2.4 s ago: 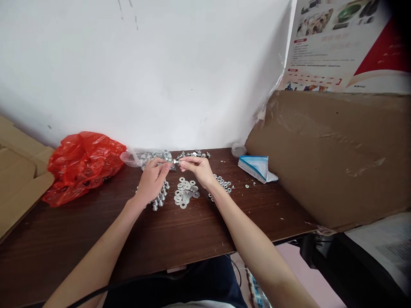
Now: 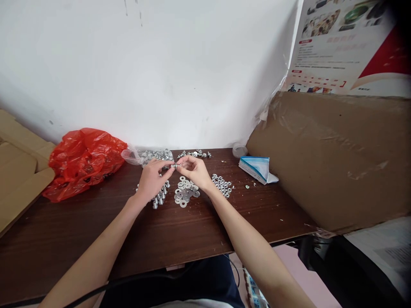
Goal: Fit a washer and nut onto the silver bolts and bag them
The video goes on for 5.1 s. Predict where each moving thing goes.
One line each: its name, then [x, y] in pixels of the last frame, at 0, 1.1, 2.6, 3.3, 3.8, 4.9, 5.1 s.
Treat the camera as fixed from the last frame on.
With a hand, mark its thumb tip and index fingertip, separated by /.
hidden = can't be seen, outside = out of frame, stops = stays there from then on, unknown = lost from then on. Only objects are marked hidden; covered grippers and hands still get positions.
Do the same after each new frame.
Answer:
flat silver washer: [175, 166] [175, 166] [174, 164] [174, 164] [173, 166] [169, 199] [169, 199]
right hand: [177, 168]/[178, 165] [175, 168]/[177, 165] [175, 167]/[178, 164] [175, 166]/[178, 164] [175, 168]/[177, 165] [172, 170]/[174, 173] [179, 167]/[180, 170]

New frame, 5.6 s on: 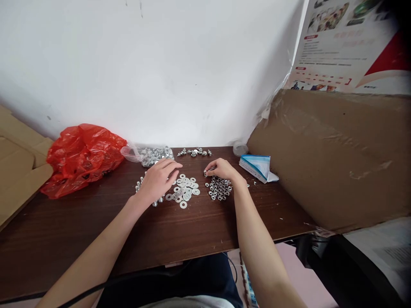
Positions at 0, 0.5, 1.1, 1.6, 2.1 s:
left hand: [178, 170]/[184, 168] [173, 168]/[181, 168] [167, 169]/[170, 172] [168, 171]/[171, 172] [169, 174]/[172, 177]
right hand: [207, 174]/[205, 173] [212, 174]/[207, 172] [180, 167]/[178, 167] [175, 177]/[167, 176] [182, 175]/[172, 180]

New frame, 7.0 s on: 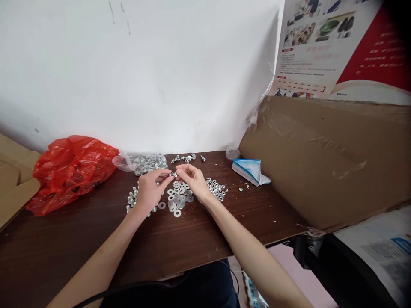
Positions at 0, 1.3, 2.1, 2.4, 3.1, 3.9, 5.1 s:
right hand: [176, 171]/[176, 171] [178, 173]/[177, 177] [177, 178]/[178, 174] [177, 176]/[178, 180] [176, 177]/[176, 177] [173, 180]/[175, 178] [175, 181]/[176, 174]

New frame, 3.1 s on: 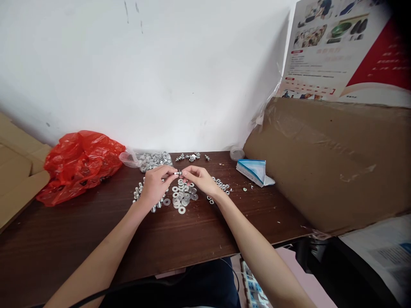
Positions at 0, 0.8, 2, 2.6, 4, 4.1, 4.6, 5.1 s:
left hand: [177, 175]/[178, 175] [176, 175]/[178, 175] [177, 174]/[181, 174] [176, 175]/[173, 181] stops
right hand: [182, 173]/[182, 174] [179, 176]/[180, 175] [180, 177]/[181, 171] [180, 177]/[180, 173] [180, 171]/[180, 177] [179, 172]/[180, 179] [179, 175]/[180, 172] [186, 168]/[186, 166]

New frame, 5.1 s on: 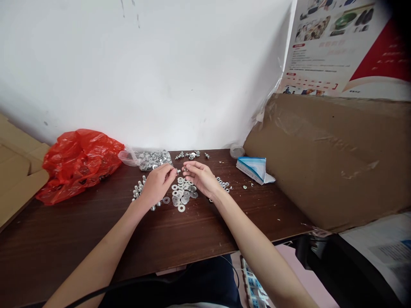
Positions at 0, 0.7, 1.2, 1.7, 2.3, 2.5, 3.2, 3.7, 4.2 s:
silver bolt: [178, 171] [176, 170] [170, 166] [164, 165] [163, 173] stops
silver hex nut: [184, 169] [181, 172] [184, 177] [188, 175] [206, 167] [205, 168] [206, 173] [208, 175] [210, 177]
flat silver washer: [184, 170] [180, 175] [180, 180] [180, 180] [180, 180] [180, 180] [180, 180] [180, 180] hidden
left hand: [175, 171]/[172, 178] [175, 171]/[174, 177] [171, 168]/[170, 168] [165, 167]/[165, 166] [163, 173]/[166, 172] [162, 174]/[167, 175] [160, 174]/[166, 176] [163, 173]/[166, 176] [164, 173]/[168, 174]
right hand: [185, 166]/[185, 164] [177, 176]/[177, 169] [184, 183]/[182, 177] [188, 176]/[186, 176] [211, 169]/[203, 167] [209, 171]/[203, 168] [211, 175]/[202, 172] [199, 171]/[192, 172] [178, 193]/[166, 205]

